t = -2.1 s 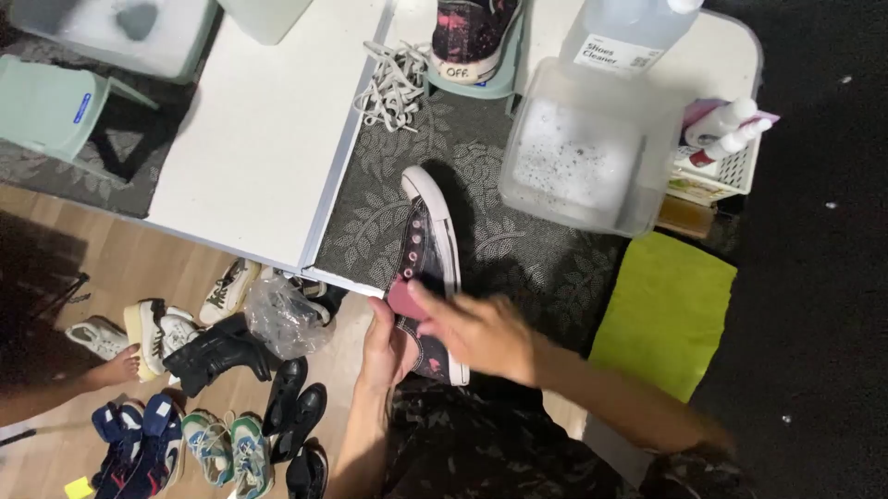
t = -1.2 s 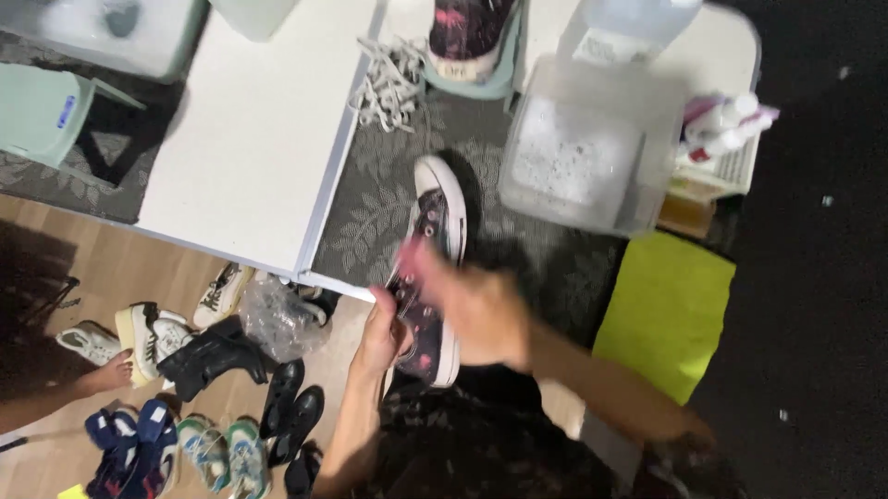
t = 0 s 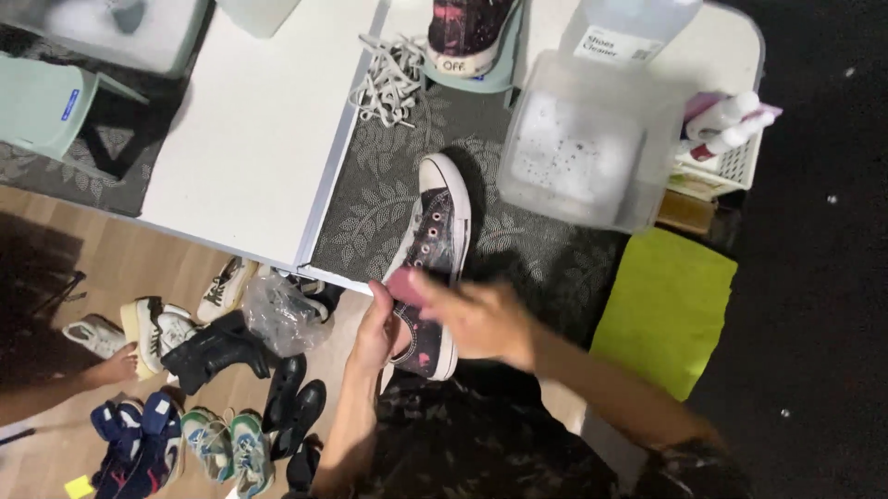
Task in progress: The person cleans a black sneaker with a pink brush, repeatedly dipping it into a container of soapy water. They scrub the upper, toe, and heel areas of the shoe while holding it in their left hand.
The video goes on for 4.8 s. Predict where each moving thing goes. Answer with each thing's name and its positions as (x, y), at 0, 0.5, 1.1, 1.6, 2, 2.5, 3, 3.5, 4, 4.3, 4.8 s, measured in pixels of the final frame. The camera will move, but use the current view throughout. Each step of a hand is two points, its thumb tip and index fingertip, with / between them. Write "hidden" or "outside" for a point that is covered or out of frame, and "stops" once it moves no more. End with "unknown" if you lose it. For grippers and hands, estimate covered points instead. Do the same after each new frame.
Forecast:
black sneaker with pink splashes: (436, 258) (421, 257) (426, 258) (433, 275) (447, 278) (461, 271) (462, 273) (434, 283) (395, 282) (397, 289) (381, 287)
pink scrub brush: (412, 290) (414, 286) (412, 284) (431, 274) (454, 242) (486, 251) (486, 234) (567, 172) (581, 169) (574, 169) (600, 142)
left hand: (364, 285)/(413, 265) (344, 280)/(401, 256) (358, 279)/(406, 256) (394, 253)/(416, 233) (430, 293)/(437, 213) (452, 301)/(464, 220) (444, 303)/(461, 226) (408, 317)/(426, 246) (381, 269)/(393, 247) (403, 282)/(410, 273) (360, 241)/(366, 231)
right hand: (435, 307)/(411, 278) (443, 252)/(429, 219) (441, 303)/(418, 274) (449, 293)/(427, 267) (460, 267)/(458, 232) (483, 282)/(485, 244) (493, 265)/(493, 227) (555, 213)/(541, 192) (583, 160)/(595, 171) (581, 175)/(569, 175) (579, 162)/(597, 130)

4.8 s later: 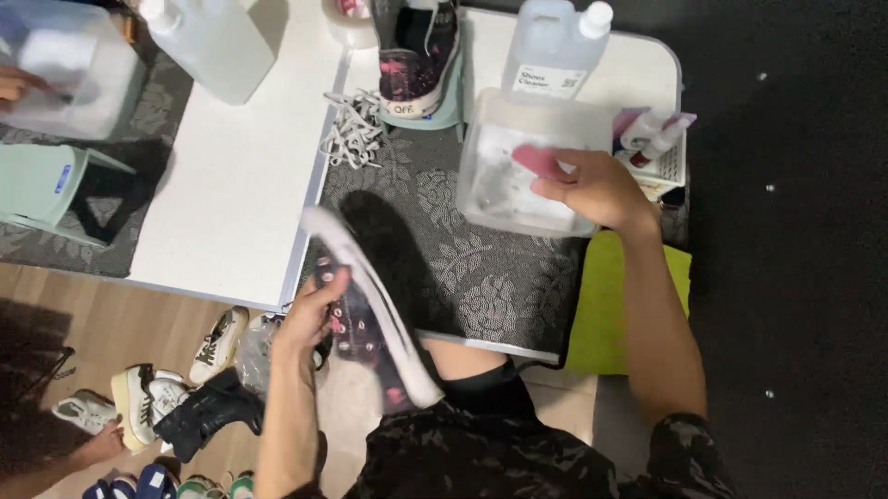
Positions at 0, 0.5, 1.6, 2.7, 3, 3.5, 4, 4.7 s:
black sneaker with pink splashes: (366, 316) (486, 282) (492, 283) (495, 279) (492, 277) stops
pink scrub brush: (545, 165) (563, 148) (554, 158) (577, 165) (585, 161) stops
left hand: (343, 274)/(349, 266) (470, 289)/(471, 276) (459, 282)/(484, 279) (471, 281)/(496, 277) (469, 279)/(495, 277) (467, 278)/(495, 274) (465, 280)/(493, 279) (470, 284)/(491, 272)
right hand: (528, 184)/(543, 156) (565, 165)/(556, 174) (542, 170)/(547, 175) (565, 174)/(564, 173) (575, 175)/(581, 186) (577, 171)/(578, 170) (580, 162)/(586, 164) (577, 165)/(576, 168)

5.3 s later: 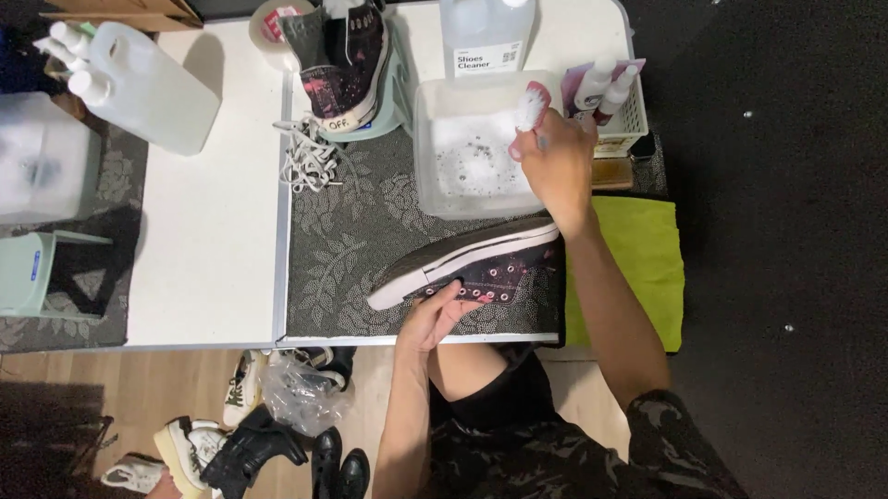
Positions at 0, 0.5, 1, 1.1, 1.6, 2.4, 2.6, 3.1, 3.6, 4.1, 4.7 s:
black sneaker with pink splashes: (472, 263) (471, 267) (467, 253) (465, 262) (466, 264) (468, 262) (466, 254) (466, 255) (461, 260) (455, 253) (446, 269)
pink scrub brush: (530, 118) (587, 168) (465, 275) (501, 255) (499, 257) (531, 258) (534, 267) (526, 259) (543, 246) (566, 259) (544, 256)
left hand: (458, 295)/(469, 278) (475, 273)/(480, 261) (445, 270)/(476, 257) (447, 267)/(479, 257) (448, 275)/(481, 265) (440, 269)/(481, 250) (460, 255)/(488, 237) (489, 244)/(520, 239) (470, 259)/(500, 242) (515, 245)/(526, 253) (474, 269)/(533, 252)
right hand: (527, 129)/(526, 140) (578, 185)/(590, 140) (472, 293)/(470, 262) (501, 271)/(502, 256) (497, 281)/(500, 252) (516, 318)/(511, 312) (535, 296)/(531, 290) (529, 286)/(527, 263) (545, 268)/(546, 239) (581, 256)/(577, 253) (553, 251)/(555, 257)

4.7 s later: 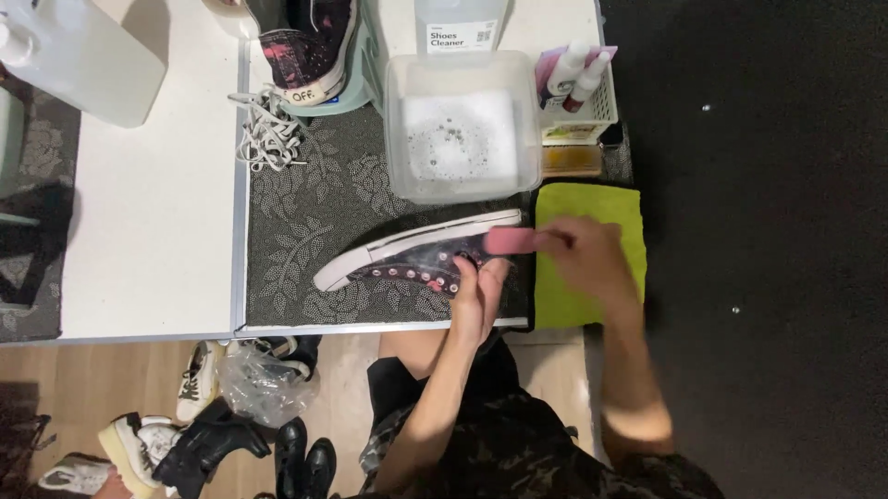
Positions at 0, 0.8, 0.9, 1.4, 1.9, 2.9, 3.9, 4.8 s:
black sneaker with pink splashes: (422, 254) (418, 263) (416, 266) (418, 267) (419, 275) (430, 265) (397, 241) (346, 293)
pink scrub brush: (522, 241) (516, 247) (490, 252) (490, 251) (501, 267) (558, 233) (434, 258) (450, 137)
left hand: (451, 254)/(510, 237) (439, 281)/(488, 262) (455, 276)/(503, 261) (450, 276)/(496, 263) (456, 276)/(511, 256) (371, 305)/(438, 232) (421, 259)/(413, 238) (352, 316)/(343, 264)
right hand: (531, 236)/(532, 242) (532, 236)/(528, 245) (496, 240)/(502, 254) (497, 258)/(506, 262) (508, 262)/(516, 267) (583, 227)/(569, 239) (449, 271)/(429, 229) (460, 144)/(469, 149)

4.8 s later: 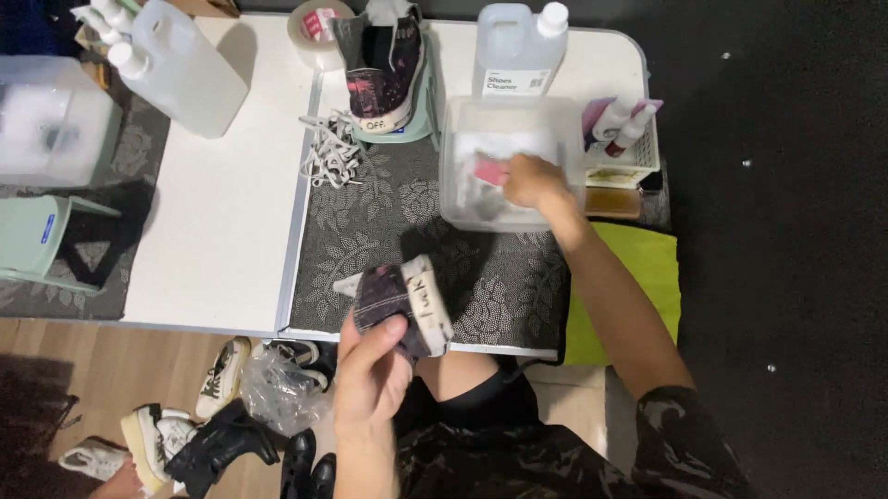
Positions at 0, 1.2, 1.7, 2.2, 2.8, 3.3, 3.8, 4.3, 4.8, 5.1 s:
black sneaker with pink splashes: (395, 302) (445, 257) (431, 243) (435, 244) (439, 205) (441, 206) (429, 234) (439, 229) (440, 233) (439, 242)
pink scrub brush: (495, 172) (527, 143) (527, 144) (522, 151) (522, 141) (473, 179) (456, 200) (451, 242) (449, 263) (474, 220)
left hand: (400, 324)/(395, 276) (437, 250)/(447, 236) (386, 255)/(414, 221) (442, 235)/(446, 233) (429, 212)/(444, 211) (465, 223)/(472, 223) (471, 252)/(476, 287) (461, 268)/(453, 279) (432, 277)/(442, 250) (440, 287)/(441, 240)
right hand: (504, 178)/(512, 185) (528, 155)/(528, 167) (538, 157)/(532, 155) (540, 170)/(531, 179) (528, 158)/(531, 123) (492, 201)/(470, 163) (502, 218)/(472, 230) (488, 252)/(456, 241) (471, 275)/(450, 257) (493, 238)/(468, 241)

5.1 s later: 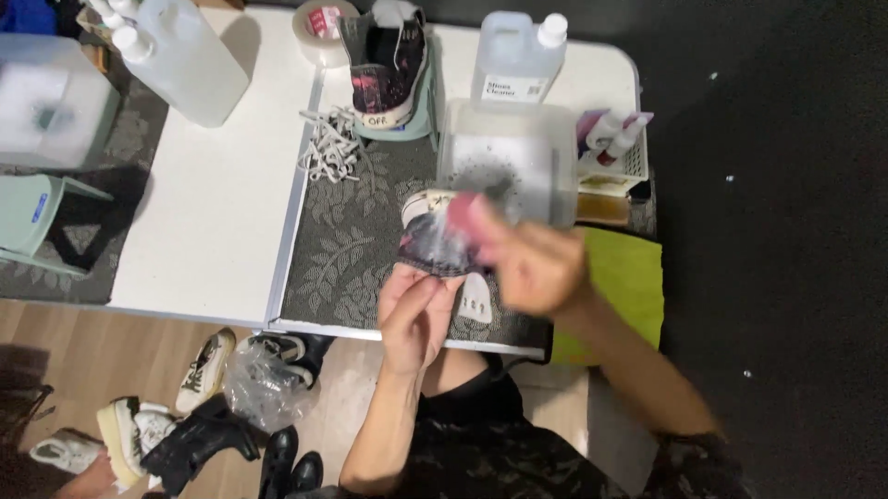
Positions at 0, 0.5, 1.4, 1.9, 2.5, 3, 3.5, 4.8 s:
black sneaker with pink splashes: (437, 240) (438, 241) (446, 244) (442, 237) (464, 243) (438, 265) (459, 363) (424, 313)
pink scrub brush: (472, 219) (485, 217) (477, 224) (455, 266) (450, 275) (578, 235) (544, 268) (425, 352)
left hand: (437, 284)/(439, 238) (445, 275)/(438, 235) (464, 283)/(464, 250) (366, 297)/(452, 244) (394, 298)/(462, 244) (451, 293)/(436, 250) (477, 419)/(478, 389) (405, 385)/(429, 357)
right hand: (490, 237)/(466, 239) (495, 238)/(489, 211) (495, 242)/(478, 214) (471, 291)/(456, 258) (469, 302)/(454, 269) (578, 260)/(570, 209) (565, 270)/(542, 252) (428, 342)/(434, 329)

